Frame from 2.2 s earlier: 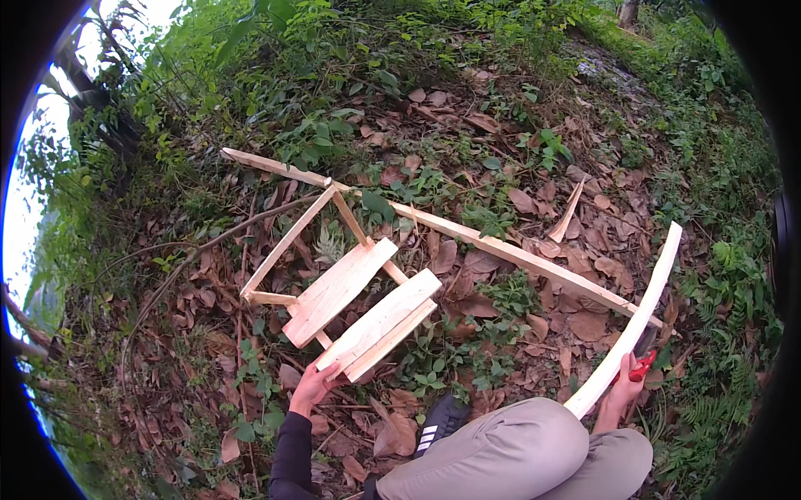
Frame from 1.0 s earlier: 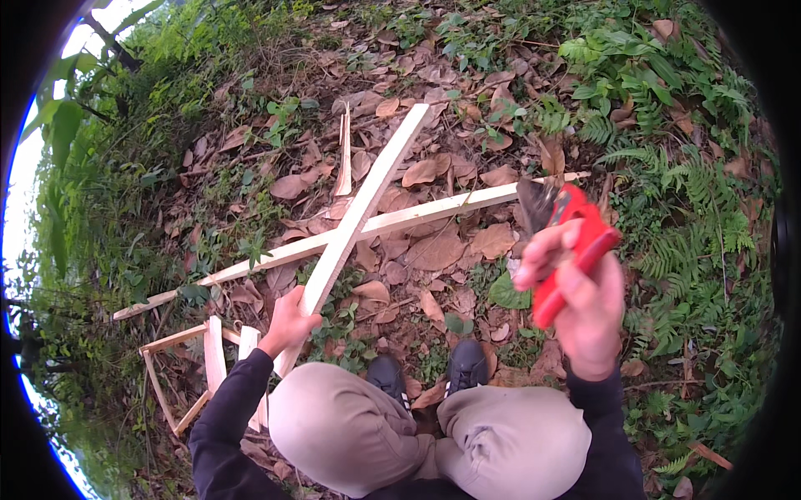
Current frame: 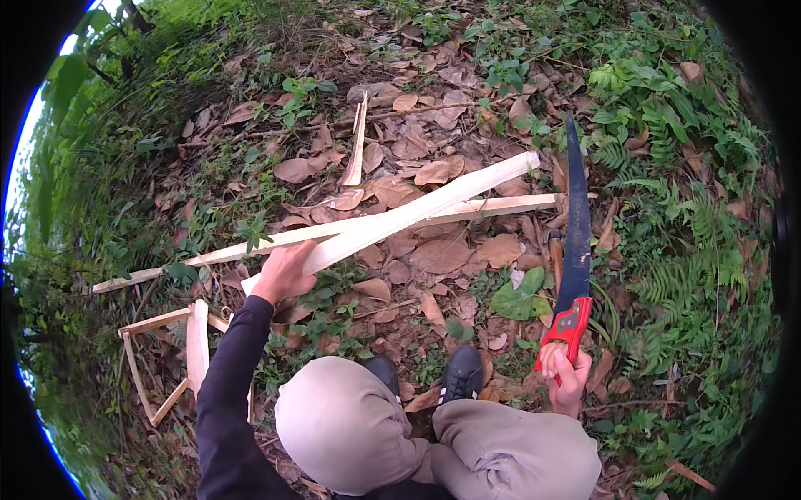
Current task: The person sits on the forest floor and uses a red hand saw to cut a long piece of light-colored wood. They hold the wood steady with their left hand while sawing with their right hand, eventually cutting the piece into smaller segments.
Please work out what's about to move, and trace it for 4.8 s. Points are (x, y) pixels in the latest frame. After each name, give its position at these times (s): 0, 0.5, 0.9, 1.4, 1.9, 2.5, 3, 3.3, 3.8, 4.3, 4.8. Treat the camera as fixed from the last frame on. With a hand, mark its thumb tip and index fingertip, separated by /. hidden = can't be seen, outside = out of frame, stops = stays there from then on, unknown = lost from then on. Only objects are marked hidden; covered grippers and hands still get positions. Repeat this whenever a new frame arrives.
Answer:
light wooden plank: (387, 222) (381, 214) (370, 225) (387, 235) (360, 247) (342, 248) (340, 248) (331, 253) (336, 252) (331, 249) (337, 247)
red-handled hand saw: (577, 256) (549, 272) (560, 273) (498, 259) (464, 271) (480, 255) (476, 236) (440, 244) (418, 185) (453, 144) (410, 259)
left hand: (310, 274)/(311, 248) (320, 262)/(319, 231) (302, 277)/(301, 249) (356, 274)/(329, 265) (349, 269)/(328, 258) (348, 264)/(326, 253) (336, 277)/(310, 270) (323, 267)/(304, 272) (338, 275)/(316, 268) (332, 260)/(308, 260) (338, 262)/(320, 252)
right hand: (557, 352)/(556, 372) (548, 343)/(543, 362) (553, 343)/(548, 365) (509, 347)/(509, 359) (486, 358)/(487, 366) (497, 356)/(498, 364) (505, 341)/(517, 349) (494, 322)/(507, 322) (521, 241)/(540, 245) (533, 188)/(568, 209) (445, 339)/(464, 341)

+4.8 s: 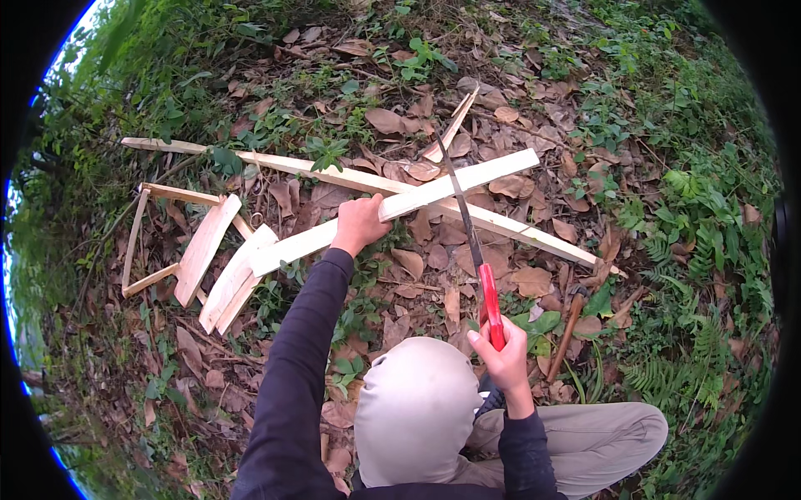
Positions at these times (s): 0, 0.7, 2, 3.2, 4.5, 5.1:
light wooden plank: (393, 207) (398, 200) (417, 203) (395, 225) (401, 217) (407, 216)
red-handled hand saw: (474, 247) (472, 243) (472, 255) (461, 270) (438, 264) (439, 266)
left hand: (387, 222)/(375, 205) (393, 213)/(377, 195) (402, 220)/(378, 211) (373, 241)/(343, 233) (387, 235)/(355, 228) (387, 236)/(354, 228)
right hand: (471, 334)/(486, 343) (472, 319)/(477, 332) (483, 324)/(482, 333) (476, 341)/(478, 350) (448, 332)/(454, 347) (445, 336)/(448, 347)

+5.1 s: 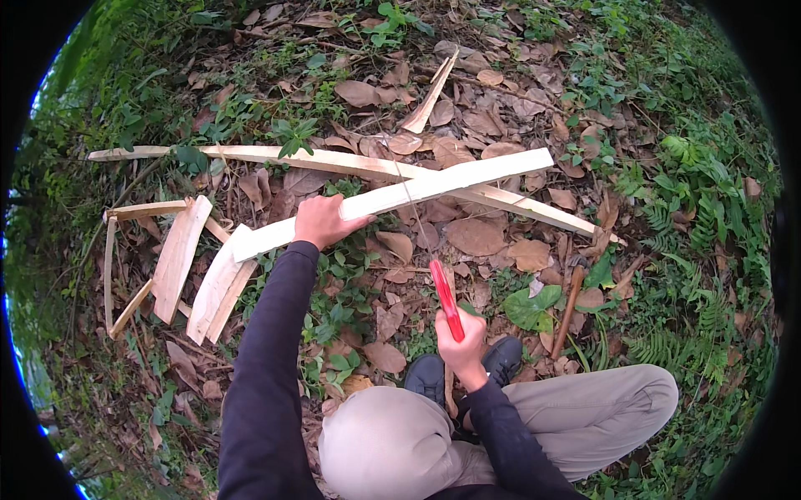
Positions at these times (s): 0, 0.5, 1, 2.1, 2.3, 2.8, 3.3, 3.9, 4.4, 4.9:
red-handled hand saw: (431, 250) (439, 267) (427, 248) (425, 255) (439, 273) (430, 249) (437, 270) (427, 238) (429, 237) (443, 268)
right hand: (443, 326)/(447, 337) (453, 338)/(454, 349) (438, 317)/(443, 328) (442, 333)/(443, 340) (451, 349)/(453, 356) (446, 330)/(453, 343) (451, 341)/(453, 350) (440, 313)/(447, 326) (439, 316)/(445, 328) (453, 328)/(458, 346)

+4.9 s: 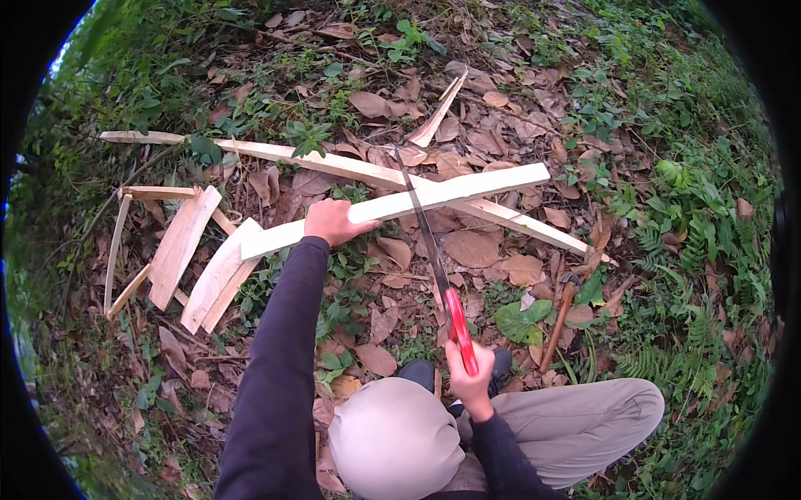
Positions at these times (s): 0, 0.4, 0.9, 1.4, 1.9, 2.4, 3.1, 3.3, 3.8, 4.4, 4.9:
light wooden plank: (392, 205) (393, 204) (386, 206) (391, 205) (390, 209) (387, 205) (391, 206) (389, 207) (414, 190) (412, 188) (421, 188)
red-handled hand saw: (439, 272) (439, 281) (442, 287) (428, 254) (443, 290) (429, 256) (446, 307) (435, 267) (456, 258) (469, 252) (476, 246)
left hand: (375, 225)/(341, 218) (376, 223)/(342, 217) (376, 223)/(342, 216) (378, 225)/(343, 219) (376, 225)/(343, 220) (376, 224)/(342, 218) (376, 223)/(342, 217) (378, 226)/(343, 219) (396, 208)/(364, 199) (404, 205)/(373, 191) (413, 202)/(379, 185)
right hand: (446, 331)/(450, 348) (446, 347)/(451, 363) (447, 352)/(453, 363) (433, 328)/(439, 341) (447, 346)/(444, 344) (440, 330)/(443, 341) (450, 373)/(453, 387) (445, 338)/(451, 355) (456, 332)/(461, 351) (471, 316)/(474, 336) (480, 314)/(480, 333)

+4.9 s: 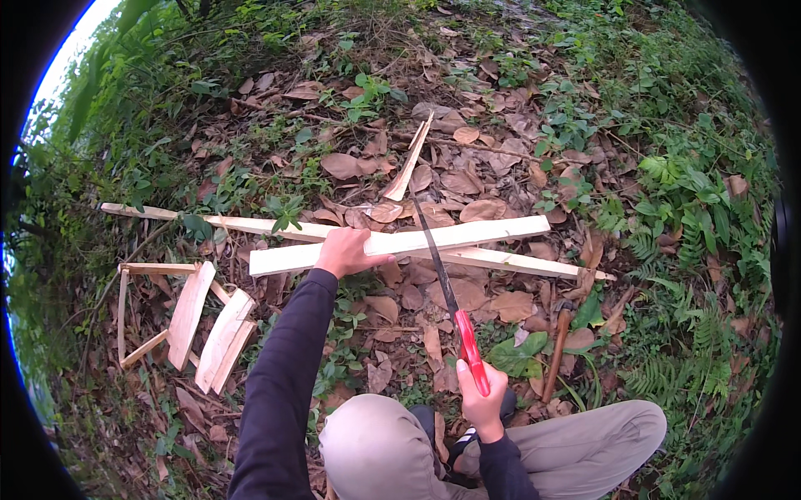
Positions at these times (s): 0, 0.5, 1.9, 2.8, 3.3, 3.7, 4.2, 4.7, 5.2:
light wooden plank: (399, 242) (409, 267) (374, 261) (404, 237) (401, 238) (405, 242) (405, 237) stops
red-handled hand saw: (451, 297) (460, 324) (423, 290) (449, 266) (448, 270) (460, 280) (433, 253) (466, 291) (426, 240)
left hand: (392, 257)/(360, 245) (399, 289)/(367, 286) (355, 287)/(334, 297) (361, 255)/(357, 274) (357, 258)/(355, 272) (357, 261)/(358, 276) stops
right hand: (460, 362)/(463, 379) (470, 394)/(481, 408) (462, 348)/(475, 351) (485, 328)/(494, 333) (484, 323)/(490, 328) (489, 326)/(495, 332) (473, 310)/(479, 316) (495, 344)/(500, 348) (467, 301)/(478, 311)

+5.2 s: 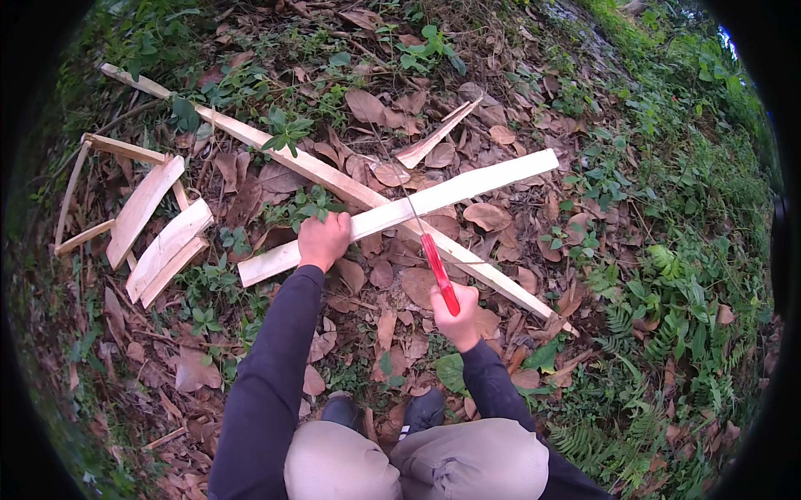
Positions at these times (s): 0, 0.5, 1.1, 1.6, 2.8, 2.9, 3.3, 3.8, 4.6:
red-handled hand saw: (422, 227) (447, 308) (408, 244) (449, 302) (420, 223) (432, 260) (454, 294) (443, 272) (405, 233)
left hand: (342, 223)/(335, 228) (331, 221)/(328, 228) (326, 219)/(324, 221) (340, 220)/(336, 232) (345, 219)/(341, 229) (339, 222)/(336, 230) (344, 221)/(339, 233) (339, 223)/(337, 227) (324, 218)/(321, 228)
right hand: (439, 307)/(446, 321) (452, 369)/(455, 381) (424, 311)/(429, 317) (446, 348)/(451, 358) (445, 309)/(451, 322) (450, 320)/(455, 333) (470, 352)/(468, 353) (460, 348)/(458, 353) (421, 317)/(429, 324)

